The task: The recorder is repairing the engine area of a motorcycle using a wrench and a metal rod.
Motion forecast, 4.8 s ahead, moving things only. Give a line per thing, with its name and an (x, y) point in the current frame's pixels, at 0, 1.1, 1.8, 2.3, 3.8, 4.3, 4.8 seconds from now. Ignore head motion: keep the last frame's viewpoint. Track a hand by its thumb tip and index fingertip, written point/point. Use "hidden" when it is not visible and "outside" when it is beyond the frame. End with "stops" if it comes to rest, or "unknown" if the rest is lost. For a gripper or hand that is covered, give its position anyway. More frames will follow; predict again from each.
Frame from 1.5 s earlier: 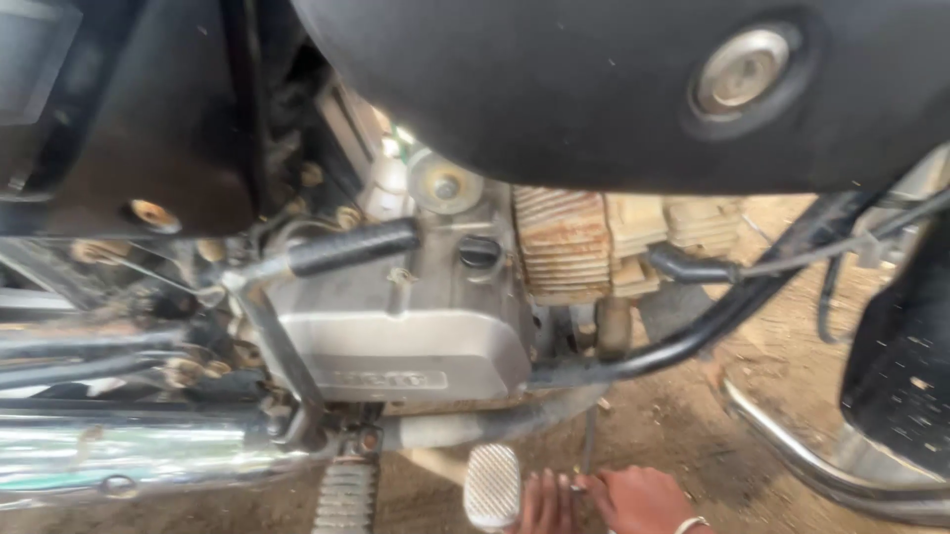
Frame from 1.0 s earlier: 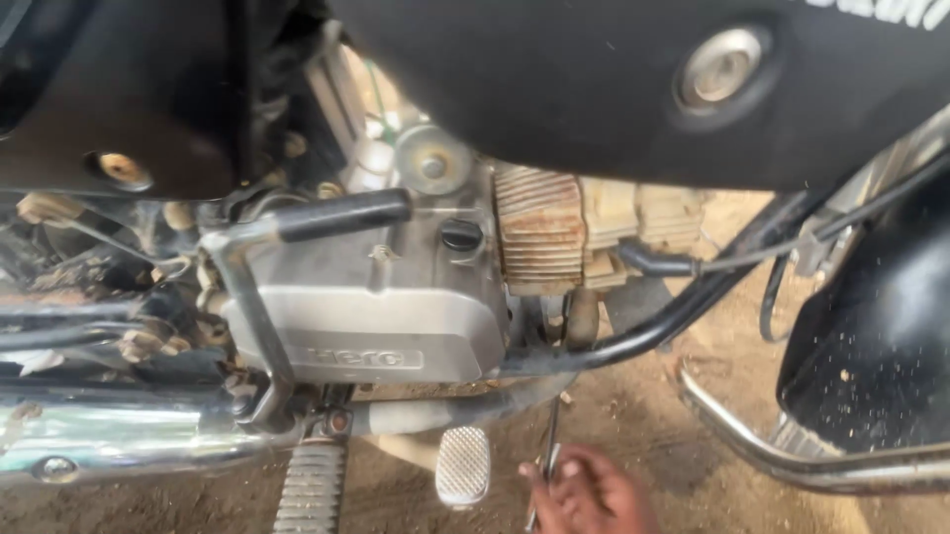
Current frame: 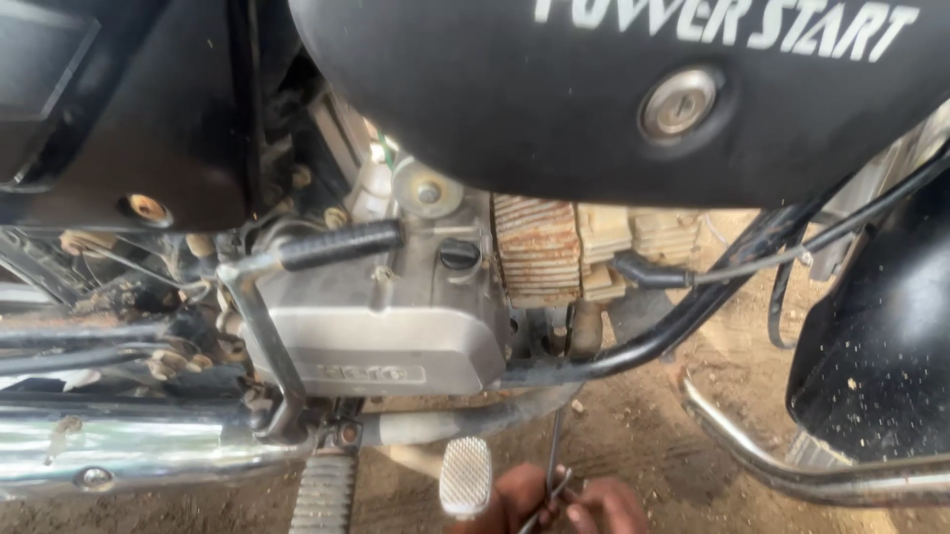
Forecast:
T-handle socket wrench: (555, 449) (575, 461) (571, 455) (562, 460) (555, 451) (559, 441) (567, 445)
left hand: (555, 469)/(564, 498) (565, 466)/(582, 480) (549, 493)/(547, 487) (563, 478)/(556, 470) (588, 492)/(567, 465) unknown
right hand: (575, 503)/(583, 498) (622, 528)/(624, 502) (578, 510)/(596, 509) (582, 515)/(580, 492) (544, 498)/(558, 476) (552, 478)/(555, 474) (560, 464)/(569, 456)

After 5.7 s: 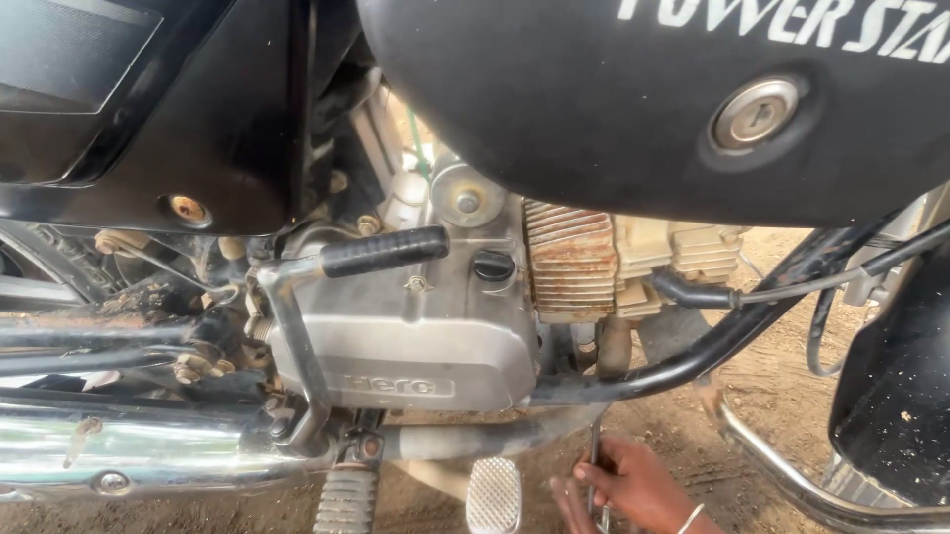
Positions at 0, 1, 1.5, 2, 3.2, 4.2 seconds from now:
T-handle socket wrench: (595, 460) (592, 458) (593, 455) (600, 454) (612, 473) (606, 457)
right hand: (578, 469)/(584, 474) (584, 452)/(593, 462) (583, 452)/(592, 467) (587, 451)/(597, 465) (593, 460)/(598, 470) (592, 460)/(593, 477)

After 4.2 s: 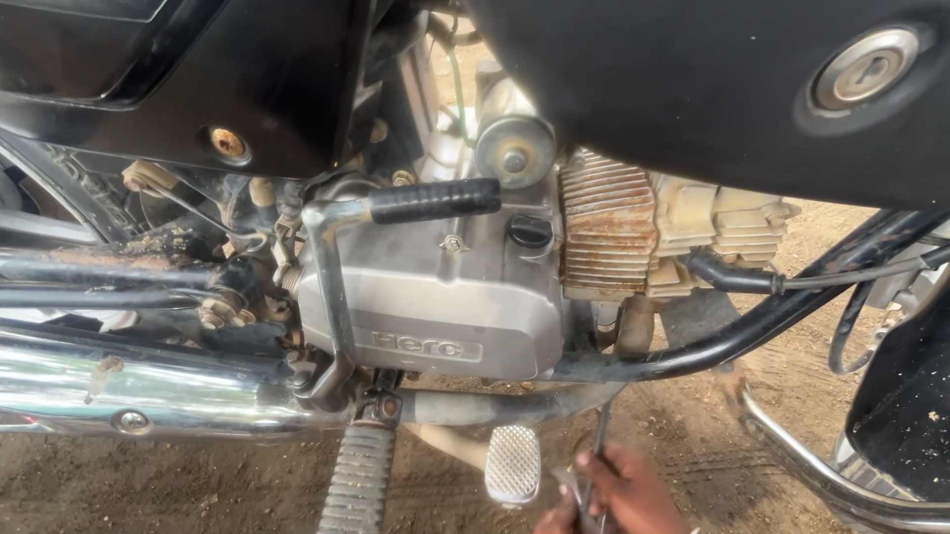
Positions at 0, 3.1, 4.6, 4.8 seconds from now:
T-handle socket wrench: (597, 452) (622, 460) outside outside
left hand: (586, 516)/(594, 508) outside outside outside
right hand: (584, 455)/(582, 472) (615, 492)/(614, 508) (637, 341)/(637, 341) (660, 348)/(660, 349)

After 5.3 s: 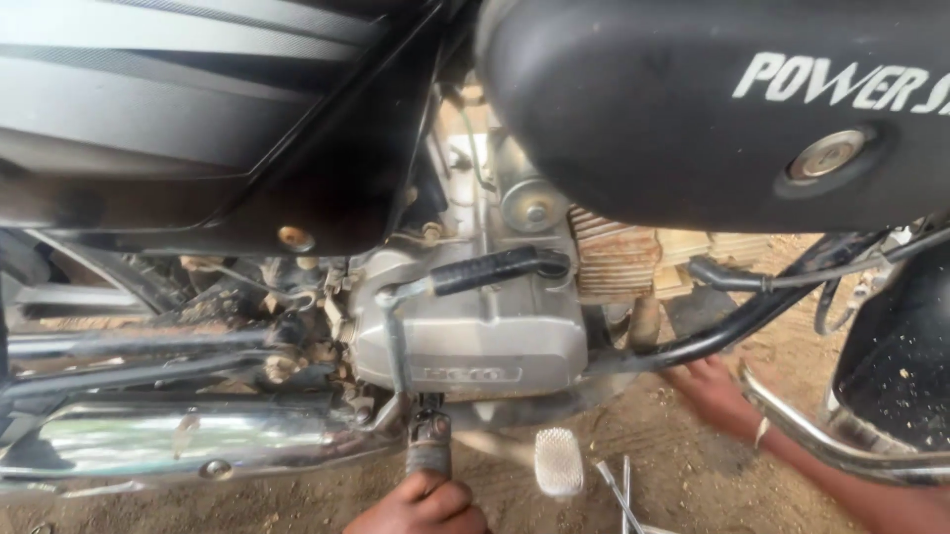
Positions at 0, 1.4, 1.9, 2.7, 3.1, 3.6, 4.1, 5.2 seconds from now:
small metal bolt with fitting: hidden (595, 378) (594, 410) (591, 493) outside outside outside outside
left hand: outside (459, 520)/(460, 514) (464, 531)/(477, 510) outside/(548, 531) outside outside outside outside
right hand: (667, 377)/(661, 359) (660, 398)/(651, 380) (593, 400)/(597, 395) (602, 507)/(593, 499) outside outside outside/(550, 524) outside

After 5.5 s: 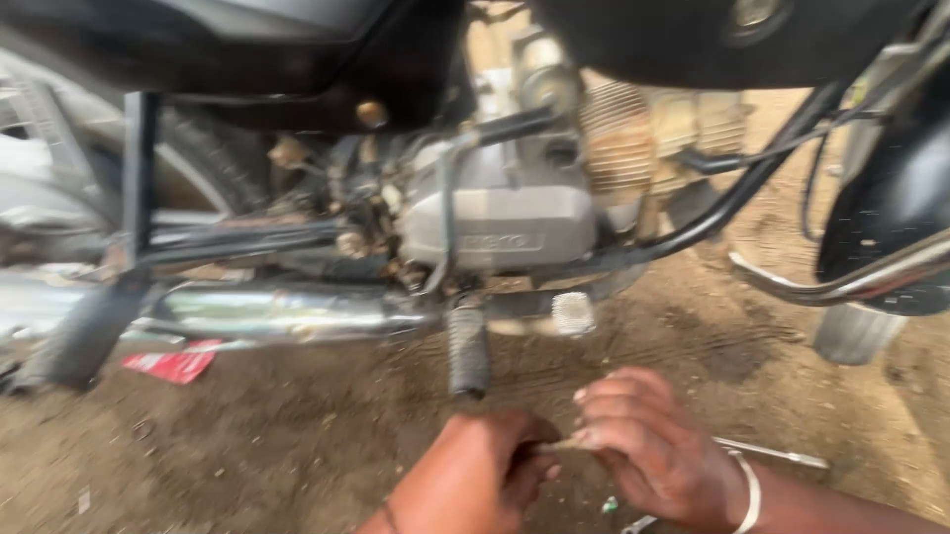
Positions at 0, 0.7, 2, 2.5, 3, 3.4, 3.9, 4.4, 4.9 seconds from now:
small metal bolt with fitting: (567, 444) (560, 429) (527, 463) (534, 464) (542, 464) (535, 447) (524, 430) (527, 417) (528, 414)
left hand: (547, 470)/(549, 447) (546, 450)/(542, 432) (526, 471)/(523, 435) (511, 478)/(511, 478) (523, 491)/(506, 475) (528, 469)/(504, 448) (520, 445)/(504, 421) (517, 436)/(503, 407) (521, 432)/(504, 411)
right hand: (579, 445)/(582, 429) (584, 406)/(588, 429) (535, 480)/(553, 459) (578, 505)/(557, 480) (556, 491)/(552, 442) (550, 442)/(566, 428) (541, 424)/(552, 427) (543, 414)/(542, 422) (543, 409)/(538, 415)

